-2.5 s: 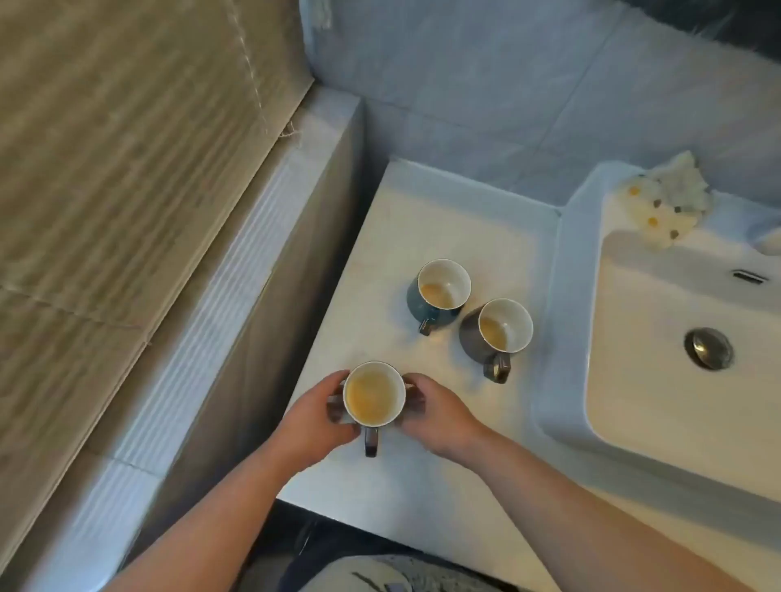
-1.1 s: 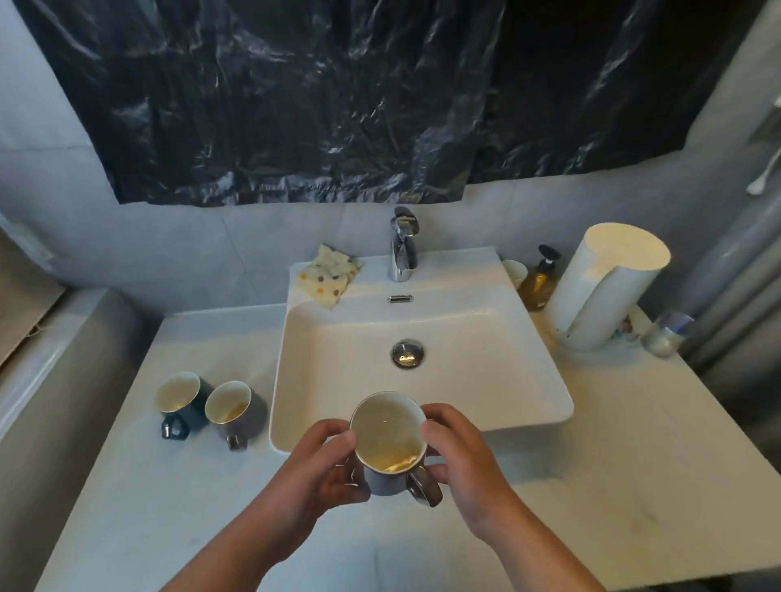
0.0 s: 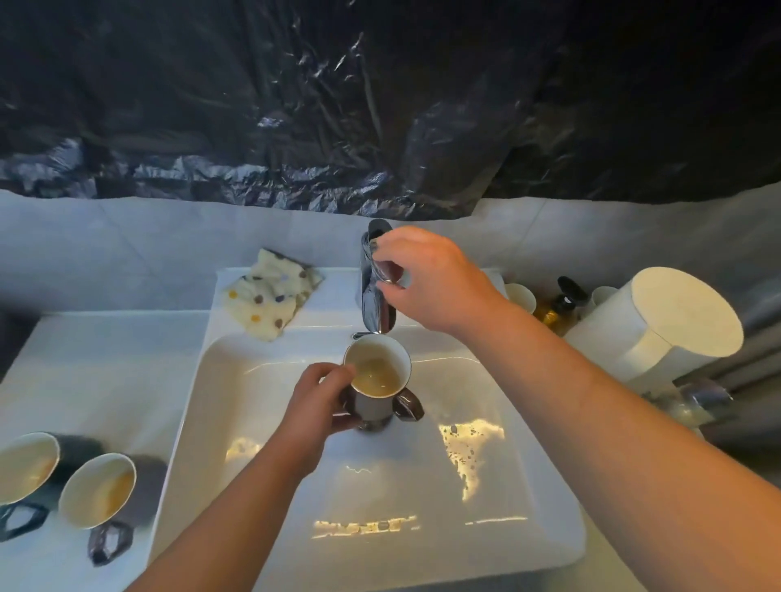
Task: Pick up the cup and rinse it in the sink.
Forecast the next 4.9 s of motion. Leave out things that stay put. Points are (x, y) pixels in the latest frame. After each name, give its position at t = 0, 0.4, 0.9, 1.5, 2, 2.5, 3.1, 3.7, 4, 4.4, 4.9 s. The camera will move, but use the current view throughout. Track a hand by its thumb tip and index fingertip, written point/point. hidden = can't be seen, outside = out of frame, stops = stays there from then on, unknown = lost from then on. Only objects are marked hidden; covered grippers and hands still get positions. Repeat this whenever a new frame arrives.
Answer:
brown ceramic mug: (376, 380) (377, 370) (380, 363) (381, 367) (381, 373) (381, 371) (379, 372) (371, 375) (375, 386) (378, 386) (379, 379)
chrome faucet lever: (383, 254) (385, 251) (387, 238) stops
left hand: (351, 370)/(351, 374) (353, 361)/(353, 365) (355, 352)/(356, 358) (354, 360)/(361, 364) (353, 364)/(376, 371) (353, 364)/(374, 367) (359, 355)/(341, 357) (373, 378)/(339, 351) (373, 388)/(348, 358) (382, 410)/(358, 350) (369, 372)/(375, 359)
right hand: (380, 282)/(385, 276) (381, 280)/(393, 281) (382, 259)/(388, 262) (426, 268)/(424, 269) (403, 340)/(399, 364) (401, 337)/(400, 356) (404, 346)/(381, 367) (398, 352)/(373, 381) (394, 350)/(379, 391) (395, 346)/(384, 390) (396, 344)/(371, 352)

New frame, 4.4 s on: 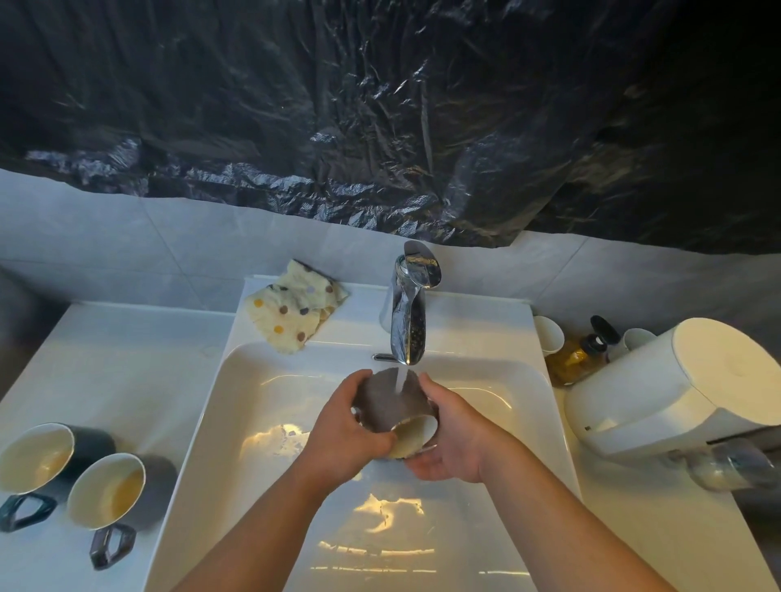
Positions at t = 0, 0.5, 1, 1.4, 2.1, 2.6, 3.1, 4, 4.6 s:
brown ceramic mug: (397, 413) (400, 406) (397, 408) (397, 412) (391, 406) (404, 416) (403, 405) (414, 398) (387, 394)
left hand: (401, 440)/(380, 374) (391, 399)/(397, 385) (412, 393)/(404, 377) (364, 372)/(389, 381) (362, 377)/(387, 383) (386, 377)/(390, 379) (366, 369)/(408, 394) (371, 372)/(407, 392) (372, 370)/(360, 367)
right hand: (417, 372)/(401, 415) (420, 371)/(392, 375) (416, 394)/(399, 371) (410, 404)/(396, 377) (409, 371)/(397, 375) (421, 363)/(402, 378) (429, 372)/(409, 372) (417, 369)/(435, 355) (420, 381)/(396, 382)

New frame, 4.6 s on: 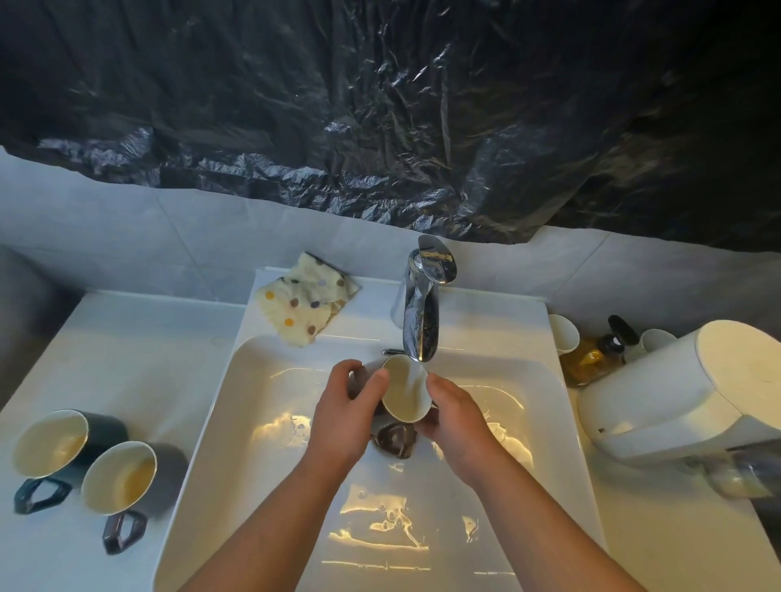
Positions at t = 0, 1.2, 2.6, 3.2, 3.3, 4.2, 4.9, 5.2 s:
brown ceramic mug: (397, 391) (400, 410) (409, 408) (411, 408) (411, 410) (418, 404) (418, 396) (414, 400)
left hand: (382, 366)/(369, 363) (394, 403)/(397, 359) (400, 375)/(405, 361) (397, 356)/(414, 376) (412, 364)/(417, 374) (397, 366)/(402, 377) (383, 393)/(422, 400) (388, 374)/(416, 386)
right hand: (430, 378)/(406, 379) (423, 385)/(385, 406) (427, 389)/(407, 399) (424, 378)/(422, 377) (429, 373)/(416, 386) (449, 373)/(423, 379) (413, 386)/(438, 357) (437, 380)/(424, 367)

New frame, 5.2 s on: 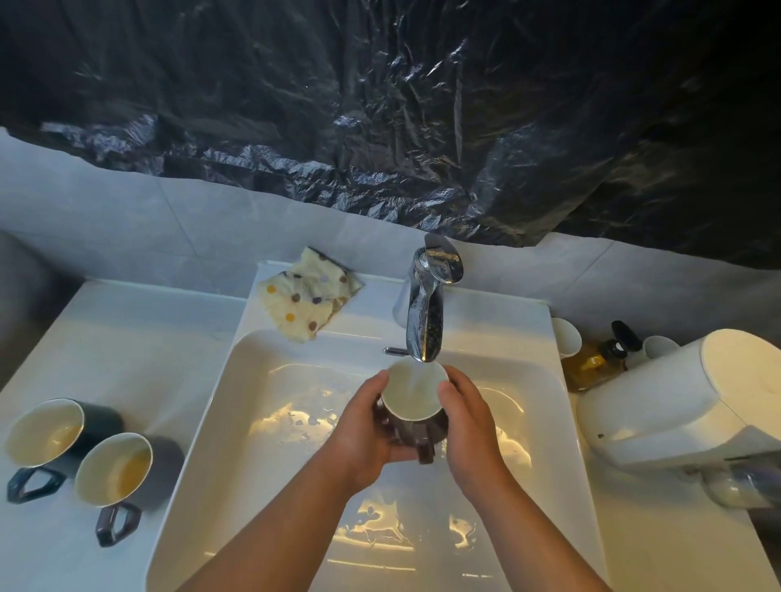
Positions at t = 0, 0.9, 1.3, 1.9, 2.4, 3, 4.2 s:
brown ceramic mug: (415, 400) (410, 401) (403, 408) (409, 410) (400, 410) (408, 422) (387, 443)
left hand: (390, 373)/(417, 386) (419, 399)/(406, 366) (412, 415)/(389, 367) (426, 404)/(397, 369) (372, 370)/(400, 389) (411, 404)/(392, 385) (359, 404)/(391, 427)
right hand: (439, 380)/(426, 367) (438, 375)/(417, 380) (429, 410)/(415, 378) (443, 380)/(412, 367) (418, 384)/(410, 371) (461, 336)/(456, 317) (405, 422)/(388, 410)

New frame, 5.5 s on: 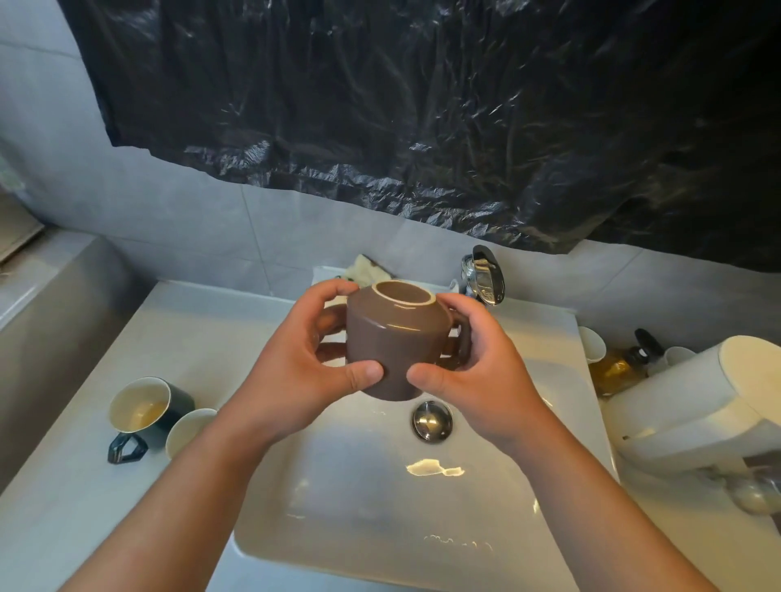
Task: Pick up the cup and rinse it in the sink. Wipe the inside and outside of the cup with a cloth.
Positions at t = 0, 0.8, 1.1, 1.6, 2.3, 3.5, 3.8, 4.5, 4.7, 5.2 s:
brown ceramic mug: (398, 341) (406, 322) (376, 351) (290, 380) (292, 369) (429, 456) (411, 448) (447, 490) (439, 481) (445, 490)
polka-dot cloth: (364, 273) (364, 273) (364, 273) (346, 289) (354, 320) (477, 496) (467, 513) (443, 535) (436, 541) (445, 542)
left hand: (383, 376)/(364, 293) (391, 376)/(378, 268) (370, 339)/(365, 303) (265, 354)/(279, 356) (267, 346)/(281, 345) (413, 452)/(437, 426) (390, 432)/(415, 417) (461, 532)/(440, 433) (448, 520)/(445, 431) (460, 513)/(441, 451)
right hand: (405, 373)/(428, 297) (409, 371)/(442, 279) (394, 321)/(387, 328) (351, 306)/(360, 304) (366, 312)/(377, 309) (464, 469)/(456, 453) (451, 489)/(453, 506) (448, 503)/(416, 485) (430, 522)/(399, 503) (441, 480)/(418, 444)

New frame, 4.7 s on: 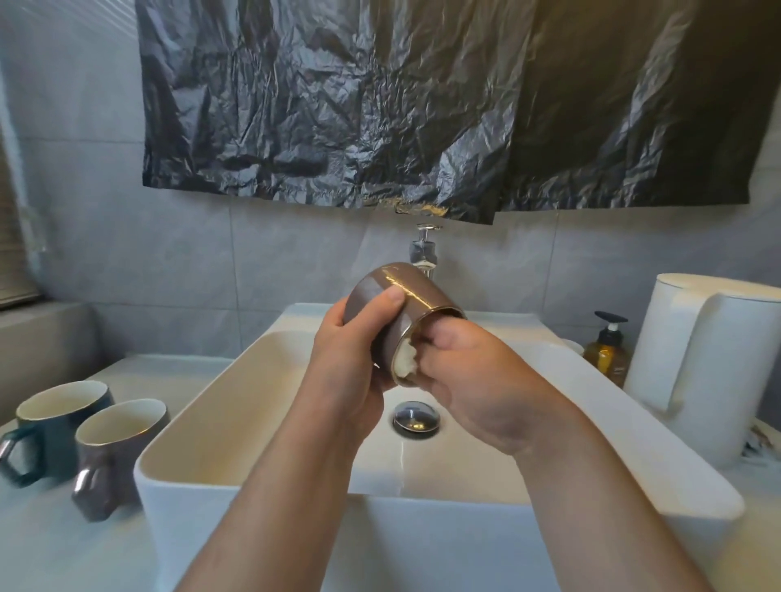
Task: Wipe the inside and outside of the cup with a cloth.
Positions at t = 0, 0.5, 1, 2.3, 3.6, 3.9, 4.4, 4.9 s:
brown ceramic mug: (403, 320) (410, 324) (401, 318) (409, 323) (425, 315) (416, 318) (455, 275) (443, 282)
polka-dot cloth: (405, 359) (414, 347) (423, 335) hidden hidden hidden (439, 346) (442, 334)
left hand: (407, 297)/(405, 298) (425, 318)/(400, 293) (406, 304)/(399, 292) (411, 298)/(397, 291) (407, 293)/(419, 299) (433, 303)/(422, 295) (445, 295)/(428, 251) (433, 289)/(441, 289)
right hand: (398, 357)/(358, 331) (416, 373)/(385, 342) (396, 331)/(367, 292) (417, 377)/(401, 364) (410, 346)/(382, 327) (386, 349)/(392, 362) (424, 311)/(399, 302) (430, 309)/(393, 265)

